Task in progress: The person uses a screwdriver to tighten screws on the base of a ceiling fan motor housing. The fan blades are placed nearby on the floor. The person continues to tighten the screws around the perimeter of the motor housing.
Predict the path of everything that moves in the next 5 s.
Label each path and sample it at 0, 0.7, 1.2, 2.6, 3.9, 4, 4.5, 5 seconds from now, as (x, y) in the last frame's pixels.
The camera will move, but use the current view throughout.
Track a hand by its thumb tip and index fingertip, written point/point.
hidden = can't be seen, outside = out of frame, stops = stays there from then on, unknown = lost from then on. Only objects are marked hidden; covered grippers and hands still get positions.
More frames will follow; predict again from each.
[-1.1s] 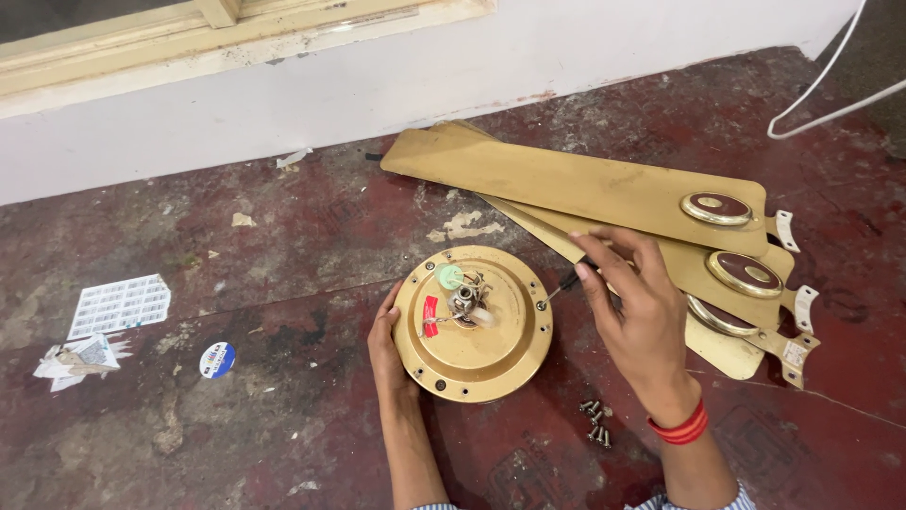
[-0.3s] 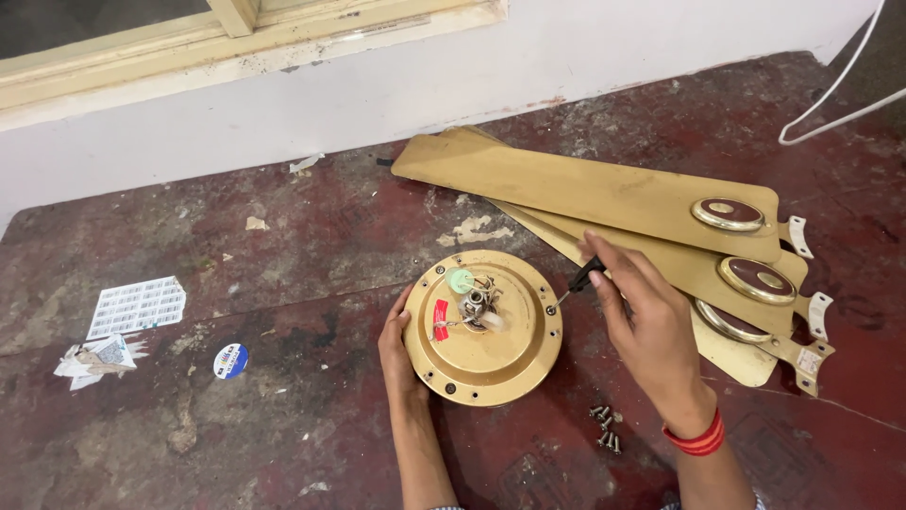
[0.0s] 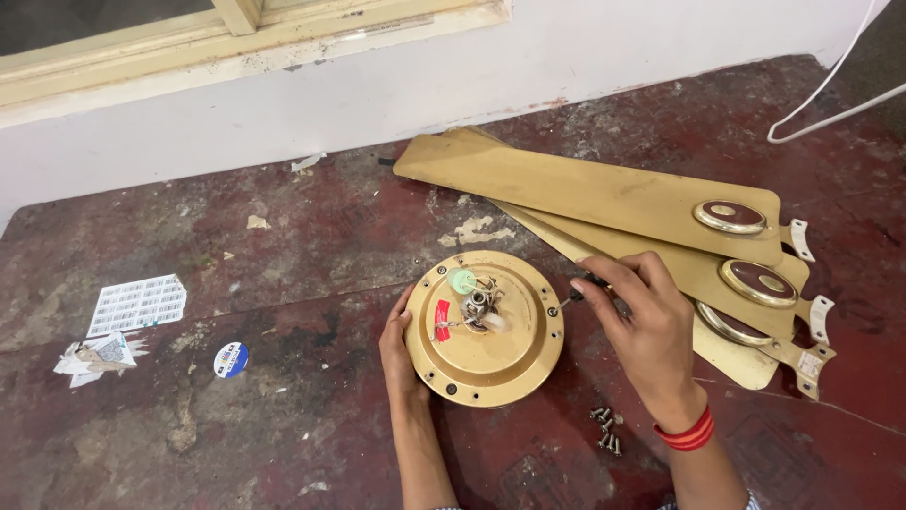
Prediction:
black-handled screwdriver: (579, 293) (586, 292) (564, 285) (598, 292) (578, 290) (578, 290) (588, 283) (596, 269)
left hand: (407, 314)/(414, 287) (407, 314)/(413, 286) (407, 313)/(414, 286) (408, 318)/(415, 290) (407, 317)/(414, 288) (406, 316)/(414, 289) (382, 316)/(413, 298) (398, 312)/(408, 293)
right hand: (581, 282)/(588, 257) (595, 270)/(604, 249) (587, 310)/(566, 262) (620, 292)/(624, 243) (587, 290)/(587, 247) (586, 290)/(590, 247) (599, 278)/(613, 248) (614, 281)/(626, 255)

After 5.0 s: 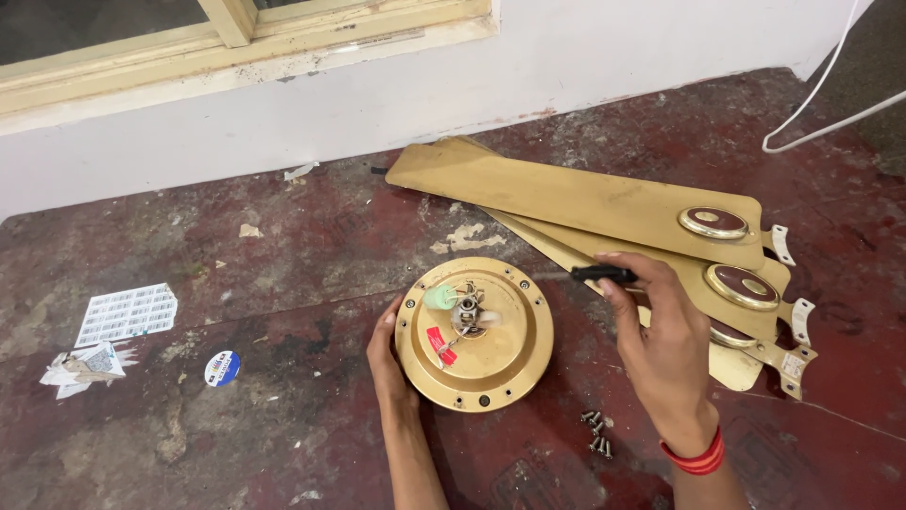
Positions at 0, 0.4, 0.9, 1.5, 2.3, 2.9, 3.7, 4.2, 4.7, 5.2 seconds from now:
black-handled screwdriver: (585, 273) (583, 297) (578, 303) (587, 300) (590, 292) (592, 294) (579, 289) (578, 303) (579, 308) (581, 301)
left hand: (391, 317)/(401, 298) (385, 316)/(403, 303) (370, 321)/(382, 301) (363, 322)/(402, 298) (401, 322)/(403, 298) stops
right hand: (602, 285)/(614, 259) (602, 285)/(616, 256) (594, 293)/(608, 262) (604, 288)/(617, 257) (616, 285)/(630, 255) (612, 282)/(620, 252) (591, 279)/(601, 251) (578, 299)/(601, 279) (576, 287)/(613, 295) (583, 296)/(596, 255)

